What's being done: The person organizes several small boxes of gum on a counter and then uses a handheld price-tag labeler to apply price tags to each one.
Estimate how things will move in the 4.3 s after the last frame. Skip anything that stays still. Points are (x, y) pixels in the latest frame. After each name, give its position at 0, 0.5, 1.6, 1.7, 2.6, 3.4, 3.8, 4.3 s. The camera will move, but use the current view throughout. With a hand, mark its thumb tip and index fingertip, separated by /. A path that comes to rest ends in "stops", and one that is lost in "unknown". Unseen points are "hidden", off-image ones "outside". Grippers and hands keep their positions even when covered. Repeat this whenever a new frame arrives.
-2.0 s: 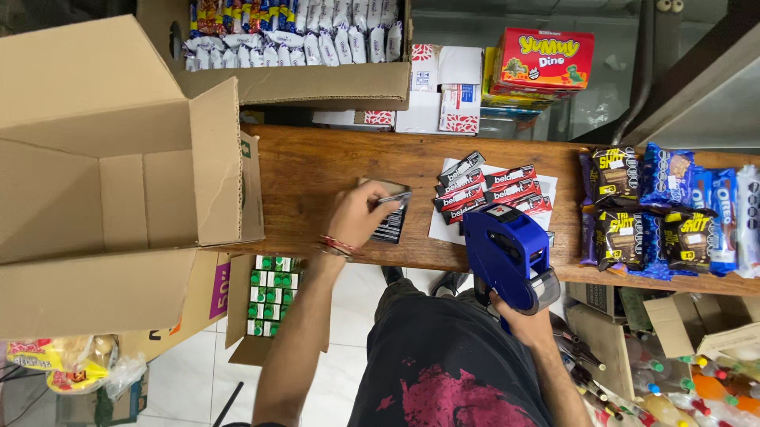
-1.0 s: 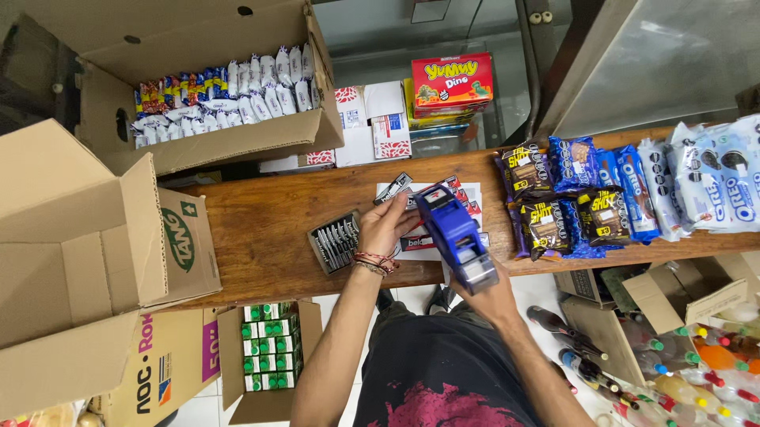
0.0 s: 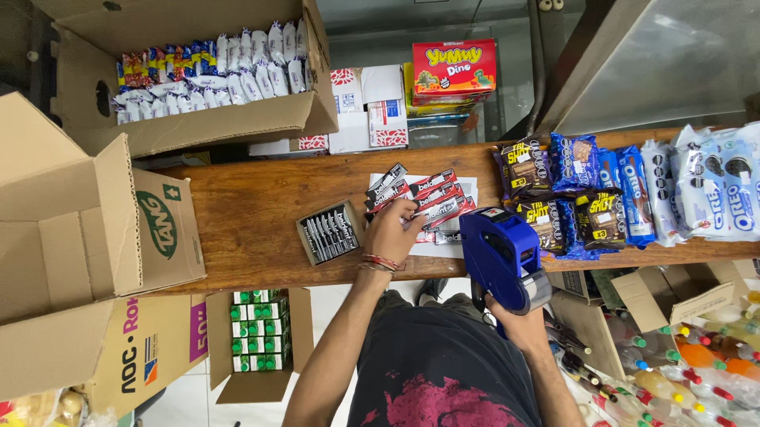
blue price-tag labeler: (502, 257) (500, 260) (479, 250) (475, 250) (462, 252) (464, 252) (463, 251) (453, 243)
small cardboard gum box: (330, 232) (330, 232) (333, 220) (326, 219) (309, 230) (294, 234) stops
black Beldent gum pack: (435, 212) (392, 195) (386, 193) stops
black Beldent gum pack: hidden hidden hidden hidden (317, 217) (296, 212) (359, 206) (400, 203)
left hand: (423, 216)/(415, 212) (431, 221)/(439, 199) (336, 239)/(330, 212) (335, 237)/(325, 206) (321, 240)/(309, 231) (288, 218)/(288, 198) (347, 212)/(347, 196) (393, 206)/(395, 193)
right hand: (489, 298)/(497, 293) (489, 301)/(497, 291) (471, 292)/(480, 283) (466, 290)/(474, 283) (455, 293)/(464, 292) (457, 292)/(466, 286) (455, 293)/(464, 278) (444, 290)/(460, 269)

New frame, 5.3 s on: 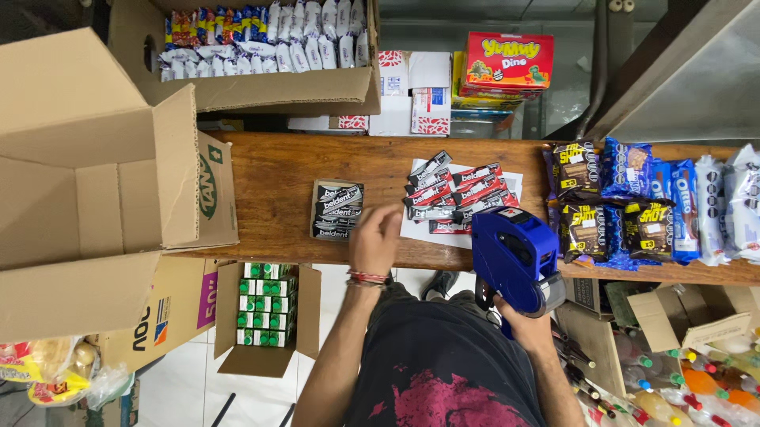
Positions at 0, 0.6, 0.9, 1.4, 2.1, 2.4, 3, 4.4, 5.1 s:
blue price-tag labeler: (515, 259) (498, 251) (492, 250) (494, 249) (478, 237) (478, 246) (507, 254) (485, 251) (483, 242)
black Beldent gum pack: (341, 195) (341, 195) (343, 195) (345, 193) (434, 196) (445, 190) (422, 203) (427, 197) (427, 197)
black Beldent gum pack: hidden hidden hidden hidden (338, 189) (338, 189) (338, 189) (346, 204) (431, 192)
left hand: (396, 215)/(395, 207) (343, 211)/(333, 195) (341, 214)/(335, 189) (348, 202)/(343, 197) (426, 192)/(430, 185) (422, 189)/(426, 179) (412, 215)/(403, 212) (348, 217)/(333, 191) (417, 194)/(410, 182)
right hand: (499, 297)/(507, 283) (484, 290)/(491, 279) (480, 290)/(485, 281) (480, 290)/(491, 287) (463, 283)/(485, 258) (470, 293)/(485, 279) (494, 292)/(507, 292) (476, 291)/(485, 288) (471, 290)/(491, 265)

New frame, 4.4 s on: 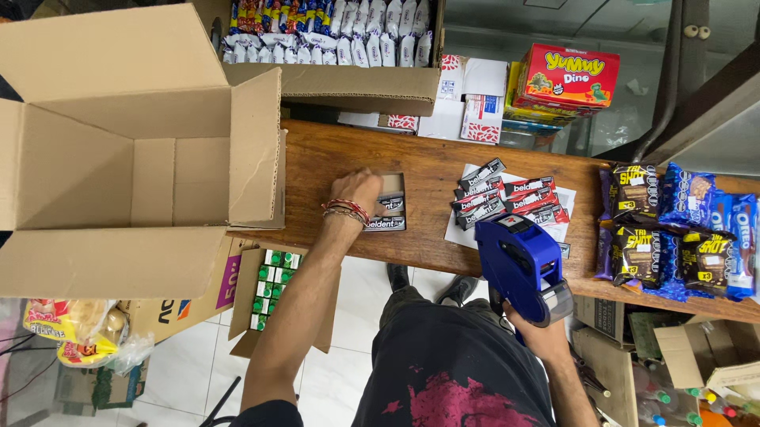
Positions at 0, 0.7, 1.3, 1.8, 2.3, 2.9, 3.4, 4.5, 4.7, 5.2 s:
blue price-tag labeler: (521, 266) (517, 257) (518, 263) (556, 272) (572, 265) (569, 266) (566, 266) (546, 233) (553, 229) (554, 225)
black Beldent gum pack: (387, 203) (477, 201) (495, 201) (490, 213) (494, 216) (488, 216) (491, 218) (475, 213) stops
left hand: (387, 216)/(375, 189) (463, 201)/(454, 188) (474, 201)/(467, 190) (470, 218)/(463, 213) (476, 222)/(464, 216) (473, 223)/(465, 214) (475, 226)/(465, 217) (570, 263)/(534, 212) (577, 260)/(532, 218) (570, 246)/(534, 211)
right hand: (507, 305)/(517, 302) (501, 303)/(522, 281) (502, 307)/(524, 284) (530, 313)/(526, 285) (544, 316)/(516, 301) (556, 322)/(531, 324) (561, 322)/(525, 319) (596, 303)/(526, 310) (601, 302)/(528, 306) (601, 298)/(532, 297)

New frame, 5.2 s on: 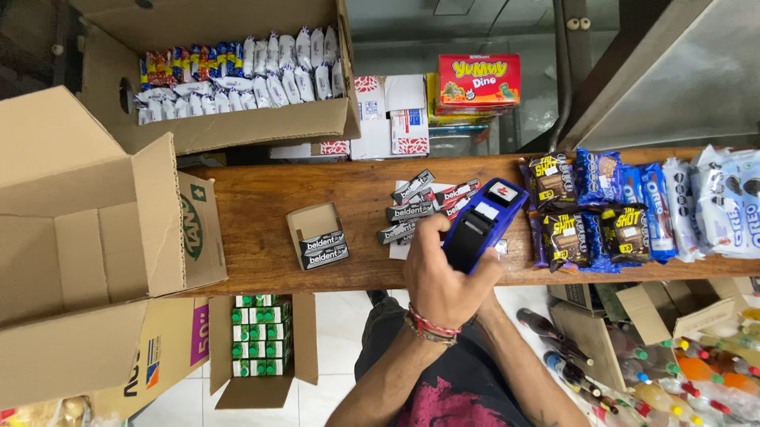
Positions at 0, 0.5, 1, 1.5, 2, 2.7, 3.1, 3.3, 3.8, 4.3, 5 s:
blue price-tag labeler: (482, 225) (480, 232) (464, 237) (456, 233) (471, 228) (471, 231) (478, 234) (486, 233) (499, 231) (493, 234) (491, 224)
left hand: (487, 249)/(448, 221) (486, 264)/(449, 230) (499, 301)/(446, 242) (476, 250)/(441, 216) (471, 253)/(455, 219) (448, 254)/(452, 244) (423, 244)/(416, 240) (408, 240)/(401, 235) (417, 230)/(414, 221) (415, 235)/(409, 220) (423, 246)/(423, 236)
right hand: (543, 282)/(484, 293) (508, 275)/(458, 279) (485, 254)/(436, 253) (476, 249)/(432, 260) (488, 247)/(439, 258) (478, 254)/(440, 252) (490, 259)/(452, 252) (501, 260)/(459, 252) (509, 264)/(462, 252) (505, 267)/(461, 256) (500, 264)/(455, 260)

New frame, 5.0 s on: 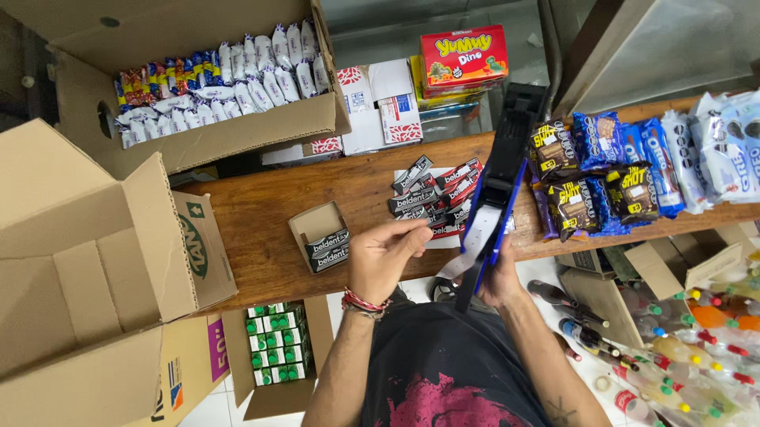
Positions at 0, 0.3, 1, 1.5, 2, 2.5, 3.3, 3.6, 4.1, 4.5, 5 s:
blue price-tag labeler: (493, 202) (487, 208) (626, 287) (679, 337) (661, 297) (584, 253) (494, 233) (480, 234) (474, 236) (499, 225) (505, 216)
left hand: (429, 233)/(428, 223) (419, 229)/(428, 219) (507, 282)/(517, 273) (595, 306)/(609, 302) (686, 357)/(661, 319) (581, 309)/(552, 292) (481, 262)/(479, 270) (469, 254)/(477, 259) (445, 243)/(453, 266) (488, 297)/(468, 306) (517, 259)/(505, 251)
right hand: (507, 241)/(461, 242) (497, 243)/(459, 236) (627, 323)/(566, 301) (680, 369)/(620, 338) (636, 318)/(584, 305) (584, 274)/(538, 284) (499, 261)/(459, 255) (493, 263)/(454, 250) (487, 260)/(450, 257) (517, 252)/(480, 282) (513, 246)/(472, 246)

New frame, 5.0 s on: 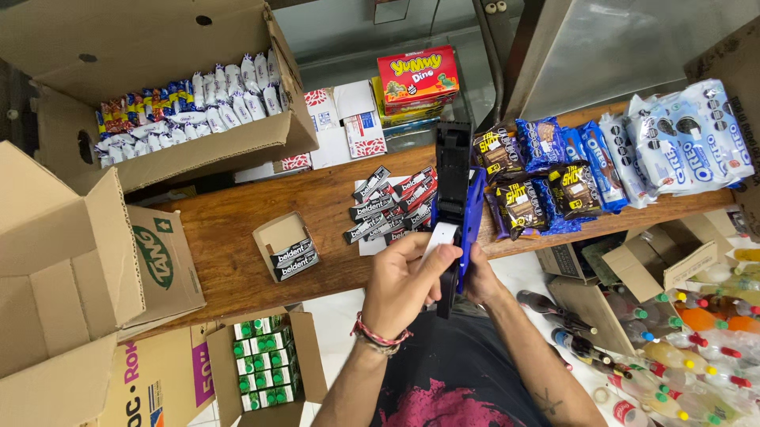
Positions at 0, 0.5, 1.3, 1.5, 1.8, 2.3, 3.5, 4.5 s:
blue price-tag labeler: (458, 216) (467, 215) (470, 207) (466, 209) (464, 212) (458, 212) (449, 203) (455, 195)
left hand: (454, 250)/(449, 245) (448, 229)/(461, 234) (465, 231)/(456, 216) (458, 219)/(441, 216) (452, 220)/(437, 215) (449, 242)/(439, 236) (454, 269)/(440, 243) (462, 253)/(451, 231)
right hand: (475, 248)/(439, 250) (479, 244)/(438, 241) (484, 238)/(454, 257) (480, 230)/(449, 255) (477, 244)/(453, 264) (476, 232)/(448, 253) (472, 231)/(431, 235) (479, 218)/(436, 234)

